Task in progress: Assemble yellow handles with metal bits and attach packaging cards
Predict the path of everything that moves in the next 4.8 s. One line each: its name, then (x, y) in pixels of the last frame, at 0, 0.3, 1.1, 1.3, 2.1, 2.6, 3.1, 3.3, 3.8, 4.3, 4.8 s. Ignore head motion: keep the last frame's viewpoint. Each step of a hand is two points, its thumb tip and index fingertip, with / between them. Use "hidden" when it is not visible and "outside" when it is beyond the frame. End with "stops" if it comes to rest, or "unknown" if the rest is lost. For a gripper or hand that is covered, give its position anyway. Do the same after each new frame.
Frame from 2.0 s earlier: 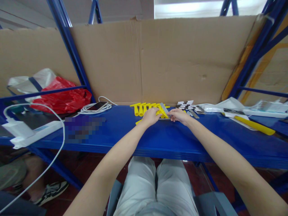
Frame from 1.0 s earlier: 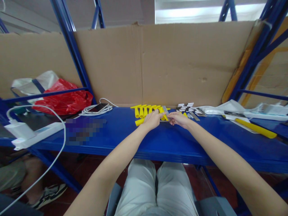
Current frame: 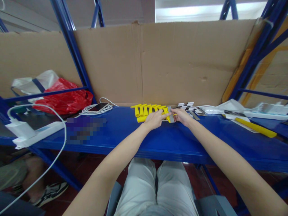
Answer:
small yellow clamp plate: hidden hidden hidden hidden (185, 114) (185, 114) (185, 113) (186, 114) (188, 111) (191, 113) (189, 110)
right hand: (170, 110)/(170, 112) (169, 109)/(172, 112) (168, 110)/(171, 113) (168, 111)/(171, 113) (185, 116)/(188, 118) (188, 118)/(190, 119) (188, 116)/(189, 118) (189, 116)/(189, 118) (191, 108)/(190, 109) (191, 107)/(190, 109) (188, 108)/(188, 108)

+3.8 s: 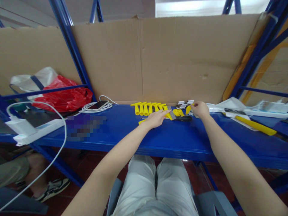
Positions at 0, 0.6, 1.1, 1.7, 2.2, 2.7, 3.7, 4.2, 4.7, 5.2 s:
small yellow clamp plate: (189, 109) (191, 111) (189, 108) (178, 104) (169, 110) (169, 113) (169, 115) stops
left hand: (165, 116)/(170, 110) (164, 116)/(170, 110) (164, 116)/(169, 110) (164, 117)/(169, 109) (164, 117)/(166, 104) (163, 117)/(165, 104) (164, 117)/(169, 112) (164, 118)/(169, 113) stops
right hand: (191, 106)/(191, 107) (191, 105)/(191, 107) (189, 106)/(188, 106) (176, 104)/(178, 104) (166, 109)/(171, 111) (164, 111)/(170, 113) (190, 105)/(188, 105) (192, 114)/(189, 114) (192, 115)/(189, 116) (191, 116)/(189, 117)

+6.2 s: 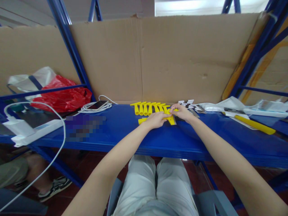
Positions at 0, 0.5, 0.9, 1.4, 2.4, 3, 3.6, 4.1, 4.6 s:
small yellow clamp plate: (171, 119) (172, 120) (172, 119) (171, 117) (165, 113) stops
left hand: (165, 120)/(171, 115) (166, 120)/(172, 116) (166, 120)/(172, 116) (166, 118)/(171, 114) (160, 117)/(163, 110) stops
right hand: (169, 111)/(171, 112) (170, 112)/(171, 113) (170, 112)/(170, 109) (170, 110)/(170, 107) (166, 114)/(166, 109) (173, 108)/(172, 108) (194, 114)/(191, 114) stops

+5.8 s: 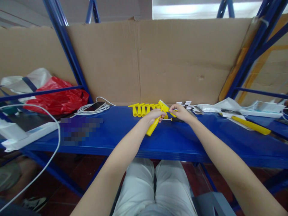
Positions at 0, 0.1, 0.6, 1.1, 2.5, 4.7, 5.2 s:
small yellow clamp plate: (165, 107) (165, 107) (165, 108) (165, 107) (157, 104) hidden hidden
black and yellow screwdriver: (178, 119) (178, 119) (178, 119) (178, 119) (178, 119) (201, 99) (201, 99)
left hand: (166, 115)/(164, 112) (166, 115)/(164, 112) (167, 115)/(166, 112) (169, 114)/(166, 111) (162, 111)/(159, 108) (157, 113)/(157, 111) (158, 113)/(157, 111)
right hand: (169, 110)/(170, 111) (169, 110)/(170, 111) (168, 110)/(171, 111) (168, 110)/(173, 107) (177, 123)/(177, 119) (213, 94)/(211, 96) unknown

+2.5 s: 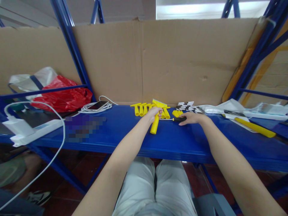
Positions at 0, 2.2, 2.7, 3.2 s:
black and yellow screwdriver: (180, 119) (204, 100) stops
right hand: (178, 124)/(178, 120) (216, 95)/(214, 97) unknown

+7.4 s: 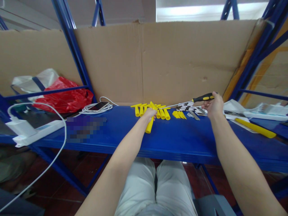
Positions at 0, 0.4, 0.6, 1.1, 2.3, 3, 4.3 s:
black and yellow screwdriver: (198, 99) (197, 100) (196, 101) (194, 101) (194, 103) (194, 101) (191, 100)
right hand: (213, 94)/(211, 94) (209, 93)/(211, 97) (208, 93)/(209, 98) (210, 92)/(204, 97) (206, 91)/(208, 100) (208, 97)/(206, 95) (207, 94)/(206, 97)

